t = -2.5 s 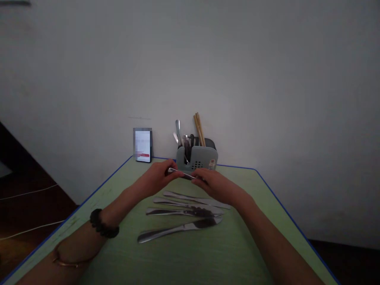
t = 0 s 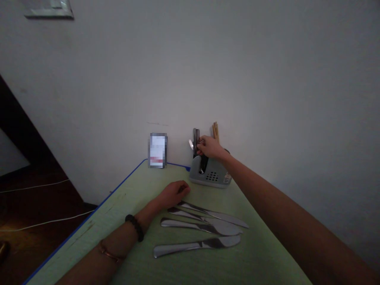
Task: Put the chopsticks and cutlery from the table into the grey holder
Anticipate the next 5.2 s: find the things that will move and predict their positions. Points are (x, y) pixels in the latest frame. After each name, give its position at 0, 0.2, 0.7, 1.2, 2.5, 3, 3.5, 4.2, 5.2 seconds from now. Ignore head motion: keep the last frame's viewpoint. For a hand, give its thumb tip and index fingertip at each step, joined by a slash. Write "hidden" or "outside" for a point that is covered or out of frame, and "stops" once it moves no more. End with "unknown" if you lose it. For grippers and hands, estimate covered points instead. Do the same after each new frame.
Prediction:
steel dinner knife: (213, 214) (213, 214) (213, 214) (212, 215) (226, 203) (229, 202) (225, 203) (227, 208) (224, 219)
steel dinner knife: (199, 218) (199, 218) (199, 218) (199, 218) (211, 205) (214, 206) (213, 208) (214, 209) (216, 216)
steel dinner knife: (200, 226) (200, 226) (200, 226) (200, 226) (214, 218) (213, 214) (213, 214) (213, 214) (214, 220)
steel dinner knife: (198, 245) (198, 245) (198, 245) (198, 245) (211, 227) (212, 224) stops
left hand: (190, 188)/(188, 192) (190, 188)/(188, 192) (190, 211)/(187, 205) (180, 217)/(181, 207) (206, 218)/(205, 196) (200, 211)/(201, 196) (200, 210)/(199, 201) (200, 210)/(203, 198) (201, 213)/(203, 207)
right hand: (197, 145)/(196, 145) (198, 145)/(197, 147) (212, 180)/(205, 172) (203, 219)/(200, 206) (218, 224)/(216, 200) (220, 216)/(218, 198) (220, 217)/(214, 206) (220, 217)/(216, 207) (220, 213)/(222, 215)

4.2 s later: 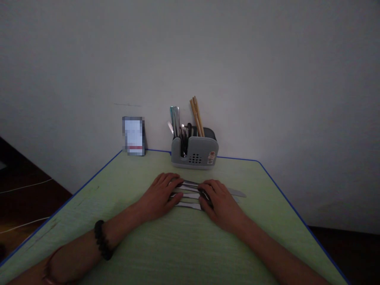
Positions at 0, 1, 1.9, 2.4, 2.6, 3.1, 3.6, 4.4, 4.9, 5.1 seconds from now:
steel dinner knife: (211, 188) (208, 199) (206, 199) (207, 195) (207, 189) (208, 191) (230, 159) (206, 183) (201, 184) (202, 185)
steel dinner knife: (196, 190) (198, 197) (199, 199) (199, 197) (201, 198) stops
steel dinner knife: (192, 196) (194, 201) (196, 202) (196, 200) (197, 202) stops
left hand: (181, 193)/(185, 181) (182, 195)/(185, 190) (186, 200)/(187, 198) (184, 194)/(182, 193) (182, 189)/(179, 187) (180, 187)/(180, 189) (178, 184)/(181, 188) (176, 181)/(177, 189) (178, 193)/(177, 200) (177, 192)/(172, 201)
right hand: (201, 198)/(198, 188) (203, 193)/(205, 196) (200, 193)/(203, 195) (198, 198)/(198, 198) (209, 187)/(204, 186) (204, 191)/(202, 189) (225, 159)/(216, 166) (207, 181)/(198, 181) (213, 173)/(209, 180) (214, 173)/(209, 180)

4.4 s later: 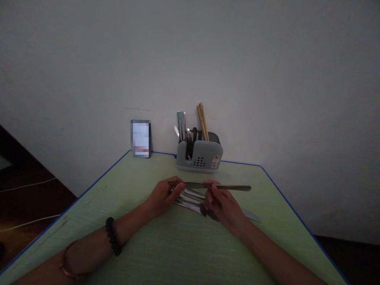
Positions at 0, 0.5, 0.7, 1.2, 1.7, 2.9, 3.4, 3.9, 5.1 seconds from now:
steel dinner knife: (211, 186) (206, 187) (207, 188) (203, 185) (206, 185) (195, 129) (195, 133) stops
steel dinner knife: (208, 199) (208, 199) (208, 199) (208, 199) (208, 199) (208, 199) (208, 199) (208, 199) (216, 192)
steel dinner knife: (203, 203) (203, 203) (203, 203) (203, 203) (203, 203) (203, 203) (203, 203) (203, 203) (202, 196)
steel dinner knife: (199, 209) (199, 209) (199, 209) (199, 209) (199, 209) (199, 209) (199, 209) (199, 209) (197, 201)
left hand: (183, 183)/(183, 191) (185, 195)/(184, 201) (184, 193)/(179, 203) (180, 182)/(175, 192) (175, 177)/(172, 189) (182, 181)/(182, 188) (184, 183)/(182, 189) (183, 184)/(182, 190) (188, 194)/(191, 185)
right hand: (213, 184)/(204, 184) (218, 177)/(214, 183) (219, 176)/(214, 183) (219, 179)/(214, 184) (217, 183)/(213, 181) (190, 122)/(192, 123) (190, 129)/(191, 127) (196, 129)/(196, 133) (210, 200)/(205, 189)

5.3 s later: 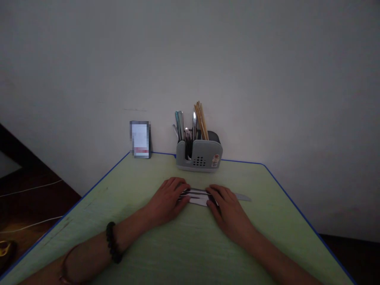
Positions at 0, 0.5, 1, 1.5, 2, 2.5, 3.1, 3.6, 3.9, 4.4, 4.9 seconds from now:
steel dinner knife: (214, 192) (213, 192) (214, 193) (214, 193) (214, 197) (214, 206) (212, 210) (204, 205) (212, 200) (217, 194) (217, 194)
steel dinner knife: (201, 196) (201, 196) (201, 197) (201, 198) (201, 200) (205, 208) (206, 214) (206, 212) (211, 212) (225, 215) (225, 215)
steel dinner knife: (197, 202) (197, 202) (197, 203) (197, 203) (198, 206) (198, 211) (195, 211) (192, 207) (200, 203) (201, 196) (220, 131)
left hand: (188, 197)/(191, 188) (190, 200)/(193, 199) (189, 200)/(192, 200) (190, 203)/(191, 201) (190, 202)/(190, 202) (188, 199)/(192, 193) (188, 200)/(183, 202) (177, 180)/(172, 189) (185, 203)/(178, 198) (186, 198)/(179, 197) (206, 119)/(193, 121)
right hand: (210, 200)/(206, 189) (209, 200)/(206, 188) (209, 200)/(205, 191) (209, 200)/(205, 192) (210, 201)/(205, 198) (215, 204)/(206, 195) (203, 205)/(202, 200) (212, 193)/(214, 198) (219, 187)/(218, 193) (209, 197)/(208, 193) (223, 141)/(220, 149)

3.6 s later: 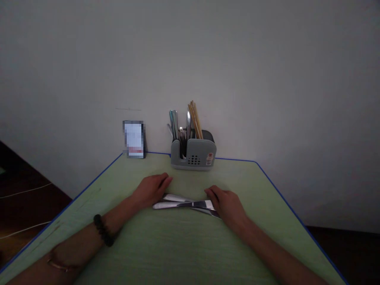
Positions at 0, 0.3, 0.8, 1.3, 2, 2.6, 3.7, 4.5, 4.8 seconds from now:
steel dinner knife: (199, 203) (206, 197) (211, 192) stops
steel dinner knife: (201, 209) (205, 209) (218, 212) stops
steel dinner knife: (187, 204) (195, 201) (196, 193) (208, 135) (219, 128) (227, 133) (208, 141) (205, 143) (204, 145)
left hand: (172, 179)/(167, 188) (180, 201)/(173, 197) (181, 196)/(174, 196) (197, 118)/(186, 120) (198, 115)/(197, 117) (201, 159)/(197, 168) (176, 157)/(172, 170) (181, 162)/(177, 164) (183, 166)/(178, 169)
right hand: (207, 191)/(208, 195) (213, 185)/(213, 191) (204, 194)/(203, 191) (215, 139)/(212, 147) (221, 127)/(219, 137) (252, 100)/(244, 125) (230, 118)/(229, 136) (221, 126)/(211, 134) (218, 129)/(210, 135)

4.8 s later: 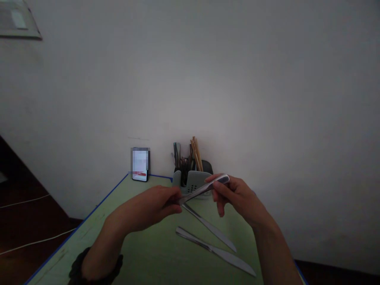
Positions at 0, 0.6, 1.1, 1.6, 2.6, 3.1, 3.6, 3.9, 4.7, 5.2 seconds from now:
steel dinner knife: (201, 190) (199, 186) (217, 174) (226, 165) (233, 168) (201, 155) (186, 156) (187, 165) stops
slim steel table knife: (179, 158) (179, 158) (179, 158) (175, 153) (173, 159) stops
left hand: (182, 207)/(177, 209) (169, 209)/(168, 212) (179, 181)/(180, 178) (180, 154)/(176, 152) (178, 160)/(176, 155) (179, 160)/(177, 156) (177, 161)/(176, 156) (177, 161)/(176, 155) (178, 163)/(177, 157) (179, 164)/(172, 141)
right hand: (212, 182)/(206, 182) (217, 175)/(211, 175) (231, 165)/(223, 169) (231, 160)/(224, 162) (240, 163)/(230, 164) (205, 149)/(204, 152) (184, 151)/(185, 158) (185, 158)/(186, 166) (183, 163)/(186, 168) (185, 164)/(187, 168)

